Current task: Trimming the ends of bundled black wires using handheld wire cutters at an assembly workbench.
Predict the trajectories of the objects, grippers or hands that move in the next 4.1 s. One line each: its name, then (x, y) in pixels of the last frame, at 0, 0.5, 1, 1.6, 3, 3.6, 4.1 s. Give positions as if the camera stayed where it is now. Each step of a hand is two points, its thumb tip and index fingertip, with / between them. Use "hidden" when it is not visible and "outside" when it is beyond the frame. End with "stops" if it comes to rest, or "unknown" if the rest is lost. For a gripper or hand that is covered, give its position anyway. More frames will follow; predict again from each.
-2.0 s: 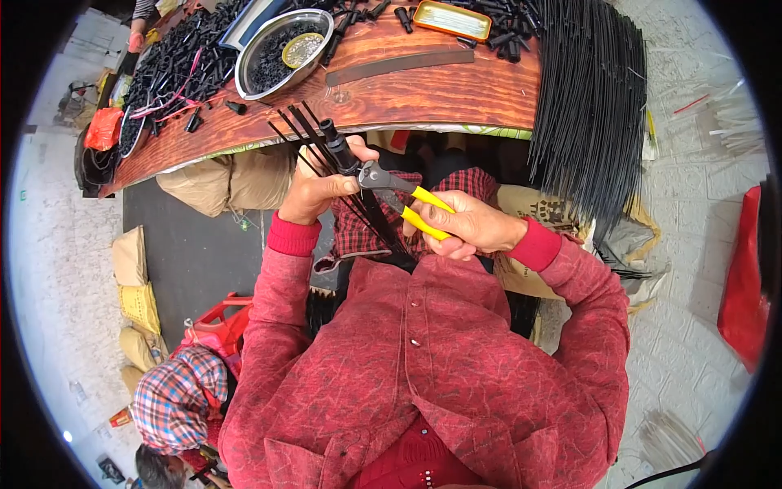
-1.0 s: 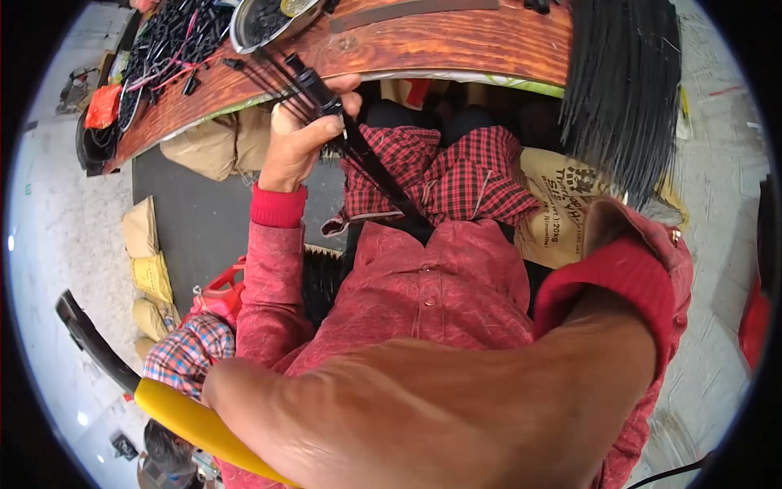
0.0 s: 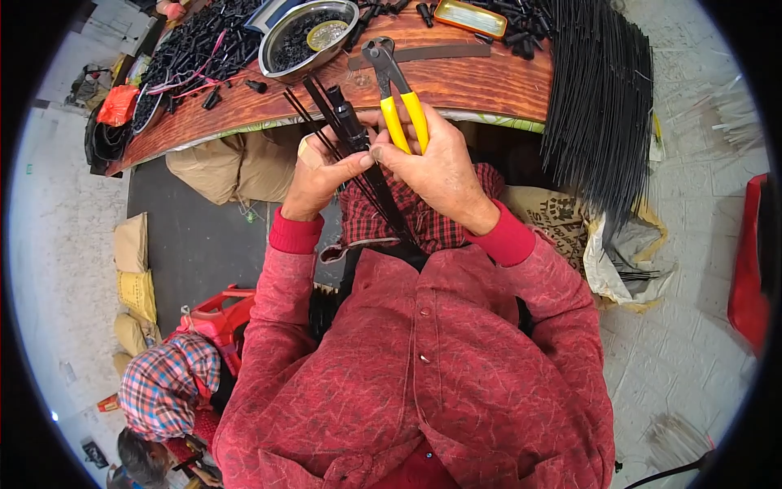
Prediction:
yellow-handled wire cutters: (397, 95) (394, 103) (408, 108) (420, 93) (449, 160) (459, 171) (450, 174)
bundle of black wire ribs on a shaft: (364, 169) (361, 163) (366, 158) (377, 149) (380, 156) (391, 156) (380, 152)
left hand: (372, 157)/(371, 123) (371, 152)/(372, 118) (378, 147)/(378, 120) (391, 150)/(396, 111) (395, 156)/(403, 130) (408, 161)/(415, 139) (397, 160)/(405, 134)
right hand: (379, 141)/(384, 110) (377, 144)/(382, 117) (389, 148)/(391, 118) (403, 137)/(391, 118) (455, 168)/(463, 180) (475, 218)/(468, 187) (469, 190)/(468, 194)

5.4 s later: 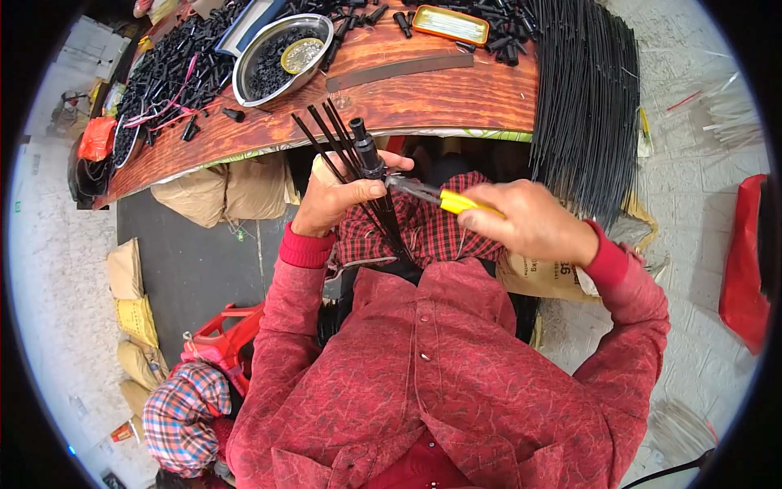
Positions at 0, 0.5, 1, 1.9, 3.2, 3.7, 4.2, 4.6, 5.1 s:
yellow-handled wire cutters: (441, 199) (429, 209) (456, 165) (453, 95) (306, 64) (296, 46) (313, 17) (381, 73) (403, 111)
bundle of black wire ribs on a shaft: (370, 187) (371, 184) (370, 176) (358, 171) (338, 169) (339, 167) (341, 181) (351, 176) (373, 172)
left hand: (387, 194)/(393, 162) (380, 191)/(395, 160) (366, 150)/(383, 132) (345, 145)/(373, 137) (328, 147)/(348, 141) (330, 143)/(349, 138) (327, 150)/(346, 144) (358, 152)/(361, 139) (384, 144)/(385, 150)
right hand: (462, 233)/(465, 195) (464, 196)/(452, 261) (461, 193)/(458, 201) (433, 132)/(435, 139) (322, 60)/(324, 52) (308, 50)/(310, 42) (296, 37)/(300, 40) (367, 98)/(368, 106) (387, 131)/(391, 136)

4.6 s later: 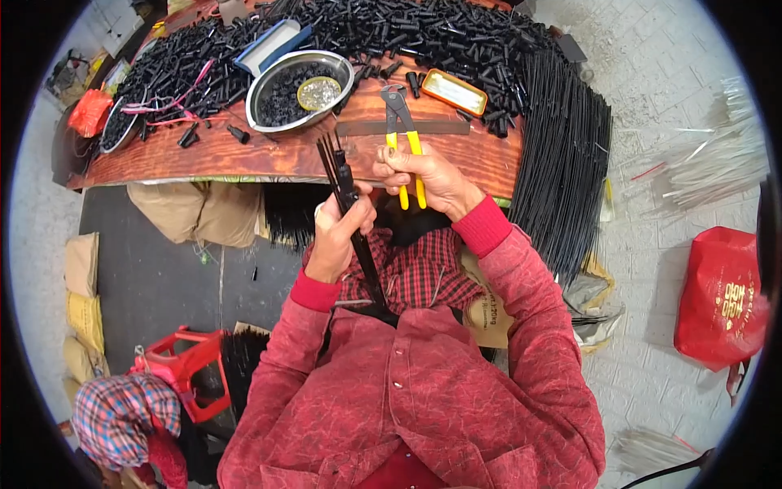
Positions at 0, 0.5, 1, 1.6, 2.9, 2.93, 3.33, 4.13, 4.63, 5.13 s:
yellow-handled wire cutters: (401, 133) (412, 172) (419, 197) (417, 217) (420, 179) (419, 178) (416, 198) (416, 198) (424, 194) (424, 191)
bundle of black wire ribs on a shaft: (354, 222) (377, 222) (378, 229) (375, 234) (374, 216) (374, 214) (372, 236) (373, 235) (377, 229) (378, 225)
left hand: (365, 201)/(367, 189) (392, 198)/(390, 204) (395, 209)/(393, 214) (390, 221)/(390, 220) (386, 205)/(386, 171) (383, 204)/(386, 175) (374, 221)/(387, 195) (371, 213)/(383, 206) (382, 211)/(390, 200) (383, 208)/(391, 197)
right hand: (385, 154)/(382, 160) (396, 187)/(397, 192) (403, 203)/(404, 202) (410, 226)/(410, 209) (398, 191)/(393, 195) (398, 192)/(393, 197) (398, 205)/(392, 217) (397, 204)/(393, 224) (400, 201)/(393, 208) (399, 199)/(392, 205)

